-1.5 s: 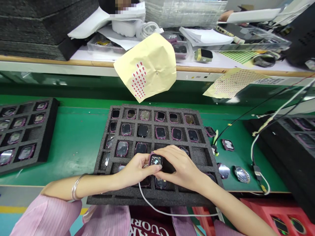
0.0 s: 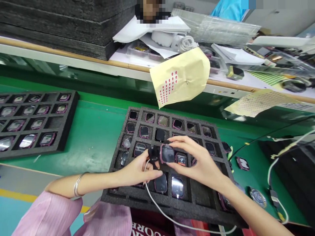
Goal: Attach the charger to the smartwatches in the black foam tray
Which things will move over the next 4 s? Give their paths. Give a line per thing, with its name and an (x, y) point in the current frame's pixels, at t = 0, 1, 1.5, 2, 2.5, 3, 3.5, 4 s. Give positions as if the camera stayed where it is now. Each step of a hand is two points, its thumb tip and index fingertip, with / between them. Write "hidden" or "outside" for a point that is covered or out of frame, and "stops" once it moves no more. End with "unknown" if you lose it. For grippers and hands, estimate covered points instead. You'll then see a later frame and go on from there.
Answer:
black charger with white cable: (154, 154) (153, 160) (153, 162) (155, 161) (153, 161) (154, 153) stops
purple smartwatch: (167, 154) (159, 158) (158, 159) (161, 158) (159, 159) (171, 146) (174, 148) (170, 157)
left hand: (162, 174)/(159, 158) (167, 168)/(164, 165) (164, 164)/(162, 165) (168, 172)/(163, 167) (166, 168)/(163, 163) (165, 167)/(162, 157) (163, 164)/(162, 156) (162, 167)/(159, 159)
right hand: (169, 159)/(167, 148) (163, 166)/(156, 151) (160, 166)/(156, 152) (163, 165)/(160, 150) (163, 166)/(157, 151) (171, 150)/(165, 143) (182, 146)/(165, 143) (171, 166)/(165, 140)

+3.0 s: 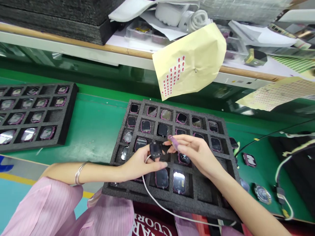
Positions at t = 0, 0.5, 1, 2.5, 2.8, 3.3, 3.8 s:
purple smartwatch: (174, 143) (178, 145) (173, 155) (157, 154) (158, 155) (158, 159) (158, 160)
left hand: (167, 164)/(164, 153) (165, 161)/(164, 152) (164, 164)/(161, 155) (166, 165)/(159, 162) (167, 162)/(159, 165) (165, 166)/(161, 165) (165, 167)/(159, 167)
right hand: (174, 147)/(168, 140) (186, 143)/(167, 139) (173, 164)/(168, 136) (159, 162)/(156, 147) (161, 163)/(157, 150) (159, 165)/(156, 152) (159, 167)/(157, 152)

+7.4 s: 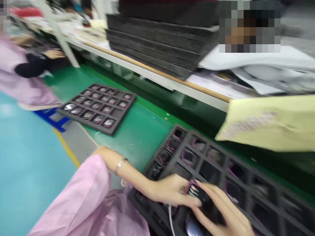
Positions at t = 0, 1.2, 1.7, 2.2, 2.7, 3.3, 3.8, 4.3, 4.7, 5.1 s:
black charger with white cable: hidden hidden hidden (203, 229) (197, 174) hidden hidden hidden hidden hidden
purple smartwatch: (196, 192) (199, 204) (197, 203) (186, 180) hidden hidden hidden hidden hidden hidden
purple smartwatch: (188, 157) (188, 157) (188, 157) (188, 157) (190, 159) (202, 177) (202, 183) (203, 184) (205, 185) (206, 196)
left hand: (207, 208)/(204, 204) (211, 216)/(200, 214) (207, 214)/(198, 212) outside (207, 189)/(202, 182) (211, 186)/(201, 189) (215, 191)/(204, 191) (211, 194)/(205, 193) (214, 195)/(205, 197) (207, 206)/(199, 209)
right hand: (200, 208)/(199, 187) (198, 222)/(200, 193) (196, 213)/(198, 194) (189, 188)/(193, 173) (194, 165)/(190, 156) (202, 189)/(198, 170) (202, 193)/(200, 175) (200, 194)/(200, 176) (199, 196)/(201, 177) (218, 208)/(207, 186)

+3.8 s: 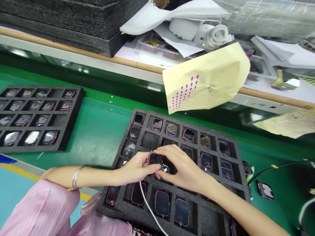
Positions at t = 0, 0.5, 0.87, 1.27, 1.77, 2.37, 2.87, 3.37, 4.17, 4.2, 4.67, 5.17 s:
black charger with white cable: hidden hidden hidden hidden hidden hidden hidden hidden hidden hidden (177, 190) (166, 168)
purple smartwatch: (156, 161) (156, 161) (157, 161) (154, 173) (160, 160) (159, 166) (154, 178) (154, 173) (156, 164) (157, 164) (247, 200) (252, 181)
left hand: (165, 164)/(160, 166) (164, 167)/(161, 168) (165, 168)/(161, 171) (159, 183)/(157, 185) (167, 166)/(163, 170) (164, 174)/(160, 177) (157, 187)/(150, 185) (161, 184)/(153, 183) (166, 169)/(157, 170) (166, 171)/(156, 171) (178, 194)/(171, 179) (170, 177)/(167, 175)
right hand: (159, 169)/(154, 154) (157, 171)/(154, 155) (156, 174)/(154, 155) (165, 182)/(156, 166) (164, 175)/(158, 151) (166, 179)/(156, 156) (161, 195)/(154, 174) (158, 183)/(154, 168) (159, 179)/(157, 157) (158, 178)/(158, 159) (256, 229)/(257, 190) (248, 185)/(249, 171)

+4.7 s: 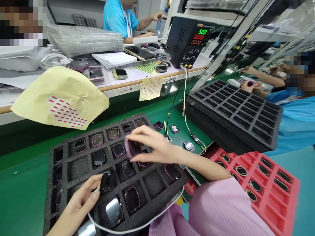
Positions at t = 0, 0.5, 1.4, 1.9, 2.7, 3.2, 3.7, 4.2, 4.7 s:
black charger with white cable: (107, 182) (93, 174) (92, 174) (92, 173) (92, 171) (91, 172) (92, 173) (81, 164) (79, 160)
purple smartwatch: (132, 147) (159, 127) (158, 115) (158, 117) (157, 120) stops
black smartwatch: (99, 157) (99, 157) (99, 157) (99, 157) (99, 157) (99, 157) (99, 157) (98, 152) (104, 139)
purple smartwatch: (158, 125) (158, 125) (158, 125) (158, 125) (159, 130) (171, 130) (178, 139) (172, 137) (172, 137)
left hand: (102, 186)/(105, 176) (96, 178)/(102, 177) (96, 177)/(102, 176) (94, 178)/(99, 177) (93, 174)/(97, 179) (92, 176)/(97, 178) (95, 177)/(99, 178) (83, 164)/(90, 163) (86, 165)/(88, 165)
right hand: (132, 162)/(125, 140) (157, 132)/(154, 124) (156, 115)/(158, 111) (156, 116)/(157, 113) (157, 134)/(151, 129) (167, 136)/(165, 127) (174, 143)/(173, 133) (106, 154)/(102, 151) (99, 149)/(97, 140)

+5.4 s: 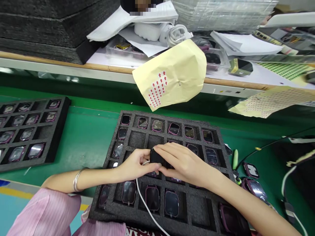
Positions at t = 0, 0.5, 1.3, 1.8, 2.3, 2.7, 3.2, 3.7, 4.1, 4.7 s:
black charger with white cable: hidden hidden hidden hidden hidden (144, 145) (166, 148) (160, 154) hidden hidden
black smartwatch: (156, 156) (155, 159) (155, 158) (156, 159) (156, 160) (158, 145) stops
purple smartwatch: hidden hidden hidden hidden hidden hidden (175, 146) (166, 153) (165, 157) (164, 159)
left hand: (163, 165)/(160, 162) (161, 164)/(159, 162) (161, 163)/(159, 161) (161, 165)/(159, 163) (161, 165)/(158, 163) (154, 152)/(150, 149) (176, 160)/(169, 152) (173, 163)/(170, 154) (170, 163)/(170, 156) (170, 164)/(169, 160)
right hand: (159, 163)/(153, 151) (155, 169)/(153, 151) (154, 167)/(153, 150) (154, 168)/(154, 153) (154, 168)/(153, 152) (159, 148)/(159, 136) (176, 152)/(174, 143) (170, 161)/(165, 147) (168, 163)/(164, 150) (167, 166)/(165, 153)

